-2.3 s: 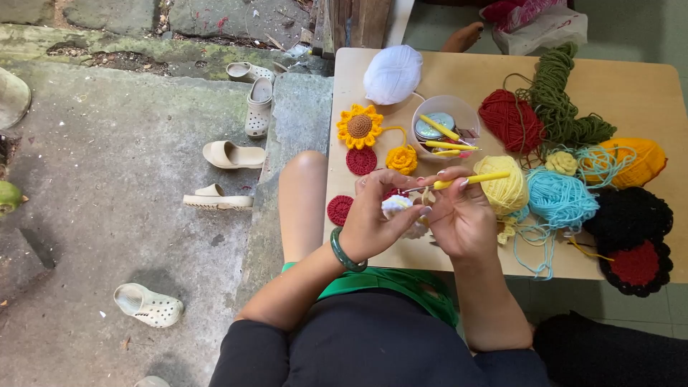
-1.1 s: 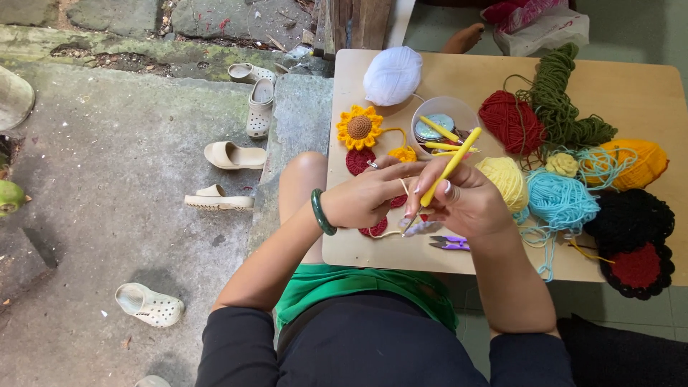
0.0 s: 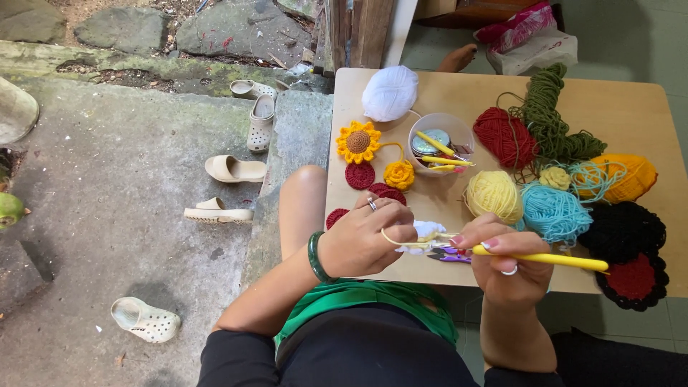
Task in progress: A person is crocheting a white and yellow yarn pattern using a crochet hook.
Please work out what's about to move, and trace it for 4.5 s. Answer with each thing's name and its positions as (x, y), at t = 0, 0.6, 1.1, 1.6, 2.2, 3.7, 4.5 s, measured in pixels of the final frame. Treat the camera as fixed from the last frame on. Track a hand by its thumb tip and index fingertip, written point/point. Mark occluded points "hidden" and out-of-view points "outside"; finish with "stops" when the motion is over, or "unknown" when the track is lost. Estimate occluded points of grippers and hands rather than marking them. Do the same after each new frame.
yellow-handled crochet hook: (527, 256) (521, 246) (469, 229) (453, 230) (440, 211) (457, 210) (466, 228)
white and yellow crochet piece: (421, 235) (422, 242) (406, 247) (398, 253) (392, 243) (399, 217) (413, 235)
left hand: (409, 242)/(419, 231) (405, 249)/(410, 240) (412, 263)/(402, 218) (394, 227)/(398, 225) (386, 209)/(383, 209) (402, 226)/(394, 199) (418, 224)/(420, 223)
right hand: (512, 269)/(490, 251) (509, 256)/(489, 243) (444, 233)/(425, 231) (416, 236)/(400, 223) (408, 226)/(418, 222) (446, 208)/(442, 205) (458, 224)/(454, 219)

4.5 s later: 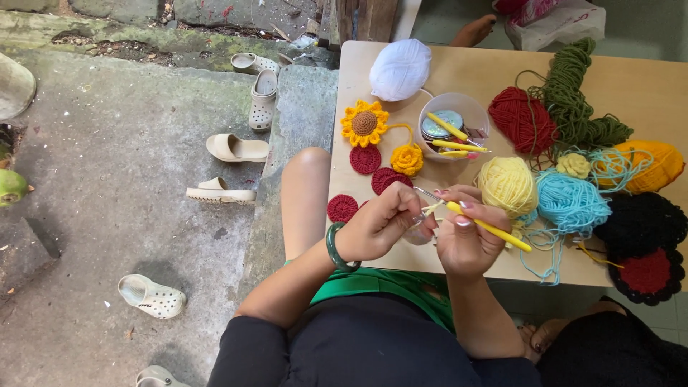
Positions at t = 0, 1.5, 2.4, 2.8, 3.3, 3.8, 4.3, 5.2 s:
yellow-handled crochet hook: (476, 221) (518, 232) (477, 181) (481, 186) (460, 173) (480, 200) (476, 260) (500, 249)
white and yellow crochet piece: (419, 228) (444, 209) (414, 205) (426, 219) (409, 214) (411, 212) (414, 245) (415, 243)
left hand: (425, 217)/(427, 216) (411, 199)/(432, 212) (394, 189)/(431, 163) (370, 174)/(387, 161) (388, 198)/(387, 194) (426, 221)/(436, 180) (434, 222)/(435, 188) (432, 230)/(439, 187)
right hand: (467, 217)/(464, 212) (507, 219)/(509, 211) (483, 181)/(474, 177) (479, 189)/(470, 188) (461, 174)/(450, 173) (468, 204)/(458, 203) (451, 249)/(456, 244) (491, 250)/(492, 247)

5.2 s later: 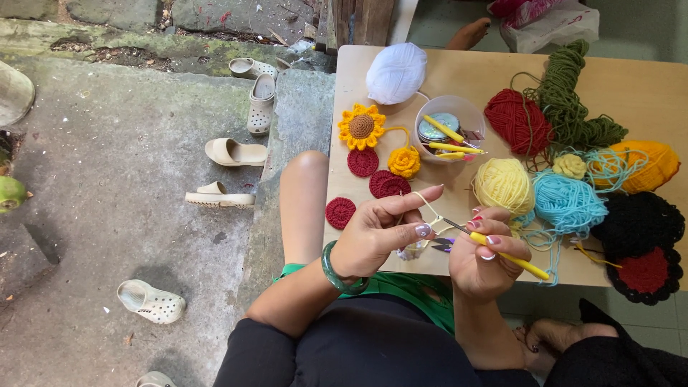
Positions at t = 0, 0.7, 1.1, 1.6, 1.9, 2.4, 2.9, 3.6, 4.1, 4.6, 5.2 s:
yellow-handled crochet hook: (498, 250) (478, 268) (500, 252) (472, 275) (495, 254) (507, 243) (469, 274) (498, 234) (485, 270) (496, 255) (508, 250)
white and yellow crochet piece: (413, 245) (435, 229) (400, 255) (408, 249) (414, 261) (411, 259) (421, 252) (414, 255) (420, 270) (418, 265) (416, 259)
left hand: (430, 232)/(436, 189) (439, 234)/(447, 191) (424, 234)/(436, 190) (432, 235)/(447, 195) (439, 247)/(453, 193) (417, 239)/(440, 197) (434, 244)/(450, 195) (420, 240)/(442, 183) (431, 249)/(437, 174) (447, 263)/(451, 184) (418, 244)/(445, 180)
right hand: (488, 252)/(490, 249) (462, 256)/(465, 255) (489, 254)/(492, 249) (448, 263)/(454, 268) (487, 259)/(489, 254) (510, 247)/(506, 241) (445, 255)/(450, 267) (508, 237)/(501, 228) (475, 276)/(476, 271) (493, 263)/(497, 255) (510, 255)/(511, 248)

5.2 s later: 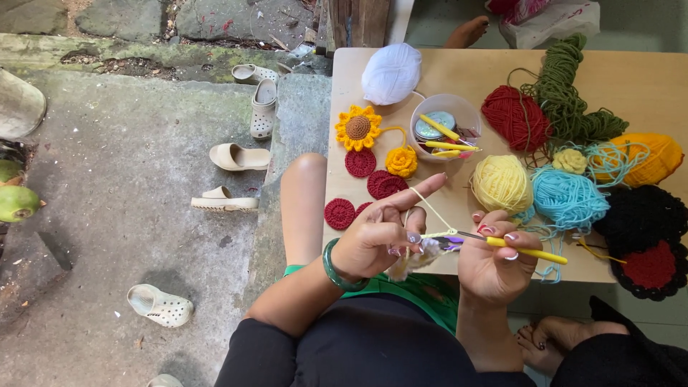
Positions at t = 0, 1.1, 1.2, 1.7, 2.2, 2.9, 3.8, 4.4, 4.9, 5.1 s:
yellow-handled crochet hook: (510, 247) (499, 159) (497, 149) (494, 165) (513, 224) (499, 241) (476, 216) (473, 215) (509, 220) (510, 211)
white and yellow crochet piece: (416, 258) (415, 196) (414, 193) (414, 194) (408, 197) (402, 210) (403, 194) (411, 198) (451, 173) (456, 165)
left hand: (416, 242)/(442, 179) (415, 211)/(416, 173) (409, 226)/(416, 191) (392, 233)/(390, 210) (398, 205)/(396, 199) (400, 214)/(399, 222) (388, 229)/(402, 218) (391, 220)/(390, 221) (419, 206)/(408, 175) (419, 205)/(400, 173)
right hand: (511, 253)/(512, 245) (495, 161)/(488, 154) (494, 148)/(485, 142) (495, 166)/(483, 160) (516, 227)/(504, 224) (515, 248)/(497, 242) (480, 216)/(467, 212) (469, 218)/(454, 212) (500, 222)/(491, 211) (502, 213)/(492, 203)

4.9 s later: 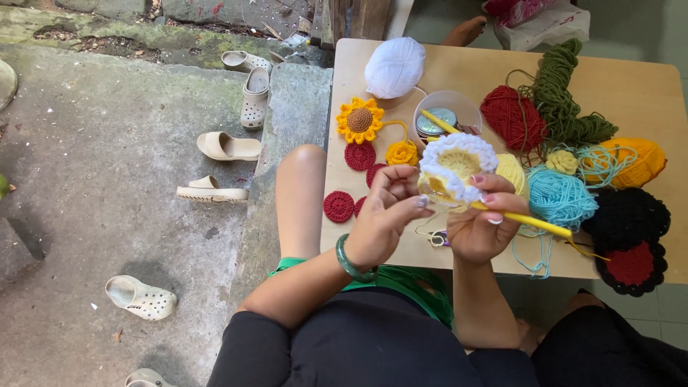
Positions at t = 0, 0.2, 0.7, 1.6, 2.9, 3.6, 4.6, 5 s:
yellow-handled crochet hook: (511, 217) (511, 208) (506, 185) (451, 143) (469, 140) (466, 117) (473, 92) (472, 93)
white and yellow crochet piece: (456, 169) (460, 161) (446, 160) (408, 160) (419, 151) (406, 137) (407, 113) (406, 114)
left hand: (423, 200)/(412, 170) (422, 200)/(404, 168) (420, 198)/(431, 174) (428, 125)/(443, 122) (398, 149)/(447, 110) (424, 96)/(442, 53) (427, 55)/(418, 28) (422, 59)/(421, 35)
right hand: (502, 219)/(493, 208) (505, 210)/(493, 200) (497, 185)/(482, 182) (446, 138)/(434, 147) (467, 134)/(451, 136) (450, 113)/(435, 117) (459, 86)/(439, 90) (457, 85)/(439, 91)

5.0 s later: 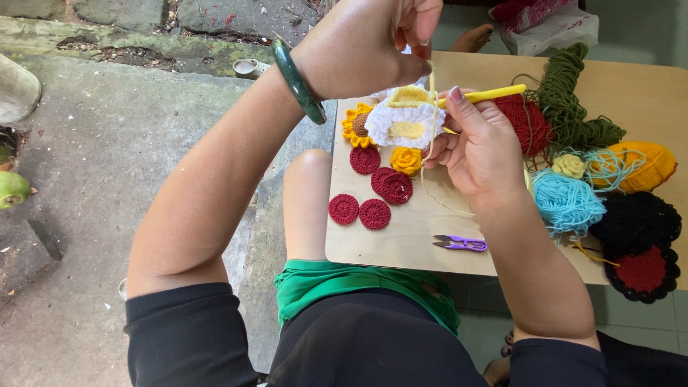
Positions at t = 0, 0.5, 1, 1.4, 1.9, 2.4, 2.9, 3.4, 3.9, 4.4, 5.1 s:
yellow-handled crochet hook: (471, 98) (473, 168) (478, 191) (480, 209) (479, 213) (475, 223) (469, 231) (469, 245) (487, 242) (498, 248) (498, 213)
white and yellow crochet piece: (405, 119) (414, 175) (416, 212) (402, 246) (411, 229) (410, 232) (414, 230) (414, 236) (434, 235) (428, 244) (418, 232)
left hand: (419, 66)/(417, 43) (422, 153)/(431, 138) (417, 214)/(417, 202) (422, 212)/(427, 200) (412, 208)/(415, 211) (426, 210)/(417, 206) (426, 216)/(428, 218) (432, 212)/(434, 219) (430, 229)/(433, 219) (441, 234)/(453, 203) (454, 216)/(463, 168)
right hand: (455, 91)/(439, 96) (464, 160)/(451, 155) (462, 183)/(454, 178) (463, 201)/(454, 196) (467, 206)/(457, 198) (458, 213)/(452, 205) (452, 222)/(448, 211) (448, 232)/(445, 221) (473, 229)/(470, 222) (493, 248)/(483, 235) (491, 210)/(483, 198)

